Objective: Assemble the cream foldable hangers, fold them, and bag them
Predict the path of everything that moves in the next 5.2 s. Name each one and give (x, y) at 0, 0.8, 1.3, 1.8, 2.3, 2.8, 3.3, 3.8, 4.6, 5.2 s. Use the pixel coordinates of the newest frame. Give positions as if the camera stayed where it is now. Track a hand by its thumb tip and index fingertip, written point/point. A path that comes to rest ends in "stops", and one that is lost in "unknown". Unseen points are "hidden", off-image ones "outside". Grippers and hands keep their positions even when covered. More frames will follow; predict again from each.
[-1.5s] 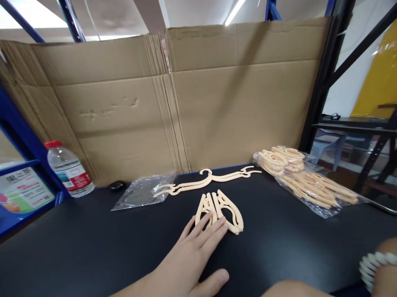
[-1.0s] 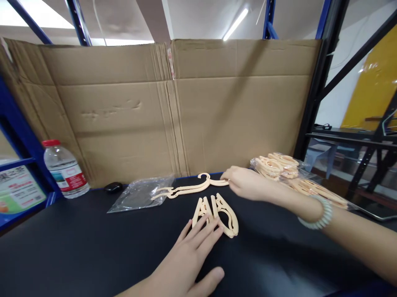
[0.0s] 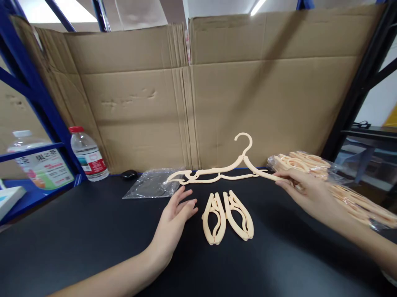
cream foldable hanger: (243, 158) (224, 184) (225, 183) (242, 242) (236, 233) (235, 231) (240, 234) (259, 214) (253, 217) (253, 217)
cream foldable hanger: (220, 176) (220, 176) (220, 176) (220, 176) (220, 176) (220, 176) (220, 176) (220, 176) (219, 176) (231, 159)
left hand: (192, 198)/(185, 185) (202, 203)/(198, 194) (204, 205)/(199, 196) (223, 221)/(219, 218) (225, 225)/(224, 217) (223, 224)/(220, 224) (226, 230)/(226, 217) outside/(247, 237) (207, 217)/(214, 210) (198, 201)/(201, 207)
right hand: (276, 181)/(272, 178) (279, 193)/(268, 190) (271, 192)/(265, 178) (261, 217)/(267, 211) (260, 246)/(238, 231) (265, 244)/(243, 235) (268, 250)/(243, 227) (266, 237)/(251, 203) (254, 179)/(245, 173) (269, 160)/(270, 161)

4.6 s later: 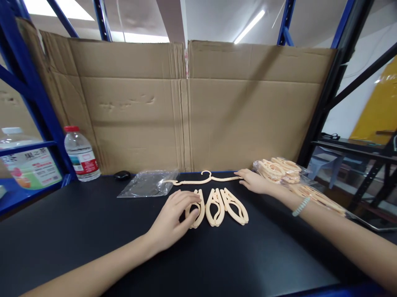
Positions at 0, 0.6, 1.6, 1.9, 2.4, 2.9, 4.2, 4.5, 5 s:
cream foldable hanger: (210, 178) (221, 163) (221, 170) (214, 179) (216, 183) (215, 180) (214, 222) stops
left hand: (198, 211)/(205, 205) (191, 197)/(194, 204) (182, 189)/(175, 177) (189, 204)/(191, 181) (191, 196)/(191, 193) (194, 199)/(191, 200) (207, 209)/(203, 206) (214, 221)/(214, 207) (212, 217)/(212, 207)
right hand: (241, 181)/(233, 176) (252, 164)/(253, 165) (257, 186)/(251, 183) (251, 192)/(245, 189) (255, 190)/(249, 187) (252, 188)/(249, 171) (236, 233)/(219, 222) (237, 234)/(218, 221) (242, 257)/(220, 229)

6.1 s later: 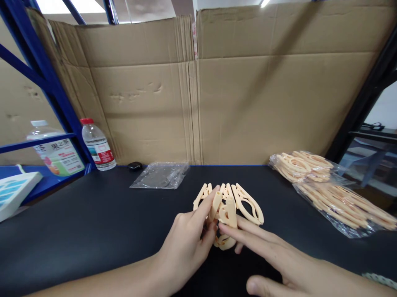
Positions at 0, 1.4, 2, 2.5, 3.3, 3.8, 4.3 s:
cream foldable hanger: (203, 197) (203, 200) (199, 174) stops
cream foldable hanger: (226, 191) (225, 202) (214, 173) stops
cream foldable hanger: (248, 205) (249, 203) (229, 173) stops
cream foldable hanger: (225, 219) (269, 204) (245, 175) (246, 176) stops
clear plastic bag: (160, 176) (160, 176) (160, 176) (155, 177) (229, 202) (225, 220) (224, 220)
left hand: (215, 224)/(218, 188) (230, 260)/(234, 212) (225, 192)/(220, 177) (185, 175)/(175, 161) (212, 256)/(220, 251) (209, 268)/(220, 254) (208, 216)/(214, 213)
right hand: (250, 290)/(223, 227) (266, 254)/(248, 209) (222, 189)/(223, 173) (239, 178)/(234, 175) (259, 166)/(253, 167) (232, 245)/(226, 225) (224, 233)/(224, 233)

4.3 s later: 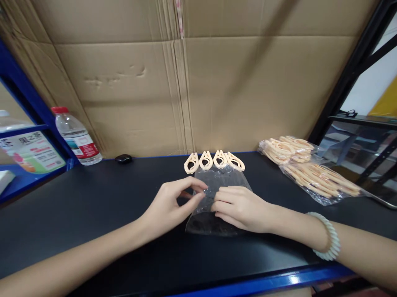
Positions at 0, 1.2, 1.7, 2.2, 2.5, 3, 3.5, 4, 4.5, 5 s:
cream foldable hanger: (220, 159) (220, 159) (220, 159) (220, 159) (220, 159) (220, 159) (220, 159) (220, 159) (227, 161) (261, 170)
cream foldable hanger: (236, 162) (256, 178) (270, 192) (256, 256) (239, 214) (231, 194) (227, 198) (228, 194) (217, 189) (217, 189)
clear plastic bag: (217, 200) (221, 198) (221, 196) (218, 211) (218, 211) (215, 207) (214, 211) (216, 208) (219, 207) (218, 206)
left hand: (201, 197)/(207, 194) (202, 216)/(215, 224) (208, 221)/(221, 222) (207, 217)/(215, 221) (210, 218)/(217, 220) (214, 225)/(221, 229) (212, 226)/(226, 228) (212, 228)/(226, 225) (207, 227)/(220, 233) (207, 223)/(220, 229)
right hand: (217, 212)/(217, 212) (274, 178)/(266, 175) (299, 189)/(292, 182) outside/(282, 290) (262, 255)/(243, 232) (245, 217)/(244, 222) (239, 215)/(226, 195) (237, 195)/(226, 188) (234, 163)/(220, 160) (270, 172)/(262, 169)

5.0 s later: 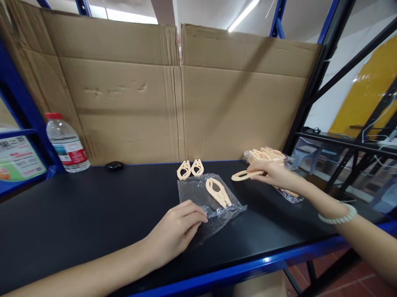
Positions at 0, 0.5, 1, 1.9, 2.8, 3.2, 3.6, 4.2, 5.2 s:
cream foldable hanger: (197, 168) (197, 168) (197, 168) (197, 168) (197, 168) (197, 168) (210, 169) (231, 170) (205, 186)
cream foldable hanger: (244, 175) (226, 214) (209, 200) (222, 218) (194, 201) (185, 193) stops
clear plastic bag: (210, 206) (211, 206) (199, 200) (201, 201) (201, 196) (200, 204) (201, 203) (200, 201) (194, 201)
left hand: (200, 220)/(211, 224) (201, 215)/(215, 211) (199, 213)/(213, 210) (193, 206)/(203, 200) (190, 203)/(197, 199) (189, 204)/(196, 206) (190, 214)/(202, 219) (191, 215)/(205, 218) (189, 201)/(202, 195)
right hand: (251, 176)/(245, 174) (238, 230)/(226, 220) (220, 223)/(209, 211) (264, 268)/(236, 244) (194, 213)/(194, 215) (205, 178)/(196, 179) unknown

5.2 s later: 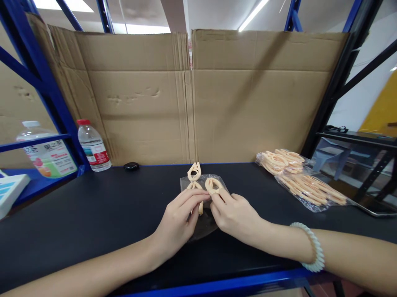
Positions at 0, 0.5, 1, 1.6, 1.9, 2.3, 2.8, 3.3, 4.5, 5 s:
cream foldable hanger: (194, 172) (193, 172) (202, 178) (225, 194) (224, 227) (220, 224) (197, 197) (193, 195) (198, 194) (223, 197)
cream foldable hanger: (215, 188) (216, 189) (216, 189) (216, 189) (216, 189) (216, 189) (216, 189) (216, 189) (217, 185) (235, 189)
cream foldable hanger: (195, 192) (195, 192) (195, 192) (195, 192) (195, 192) (195, 192) (195, 192) (195, 192) (198, 198) (222, 201)
cream foldable hanger: (217, 192) (217, 192) (217, 192) (217, 192) (217, 192) (217, 192) (217, 192) (217, 192) (217, 189) (236, 192)
clear plastic bag: (204, 203) (209, 203) (208, 204) (210, 202) (208, 202) (207, 202) (208, 199) (206, 203) (208, 195) (232, 201)
left hand: (199, 203)/(212, 198) (197, 211)/(208, 217) (195, 209)/(203, 214) (195, 225)/(201, 228) (195, 229)/(200, 216) (195, 230)/(199, 218) (194, 230)/(198, 207) (193, 235)/(194, 212) (195, 214)/(201, 218) (282, 229)/(267, 223)
right hand: (215, 205)/(211, 201) (208, 166)/(196, 162) unknown

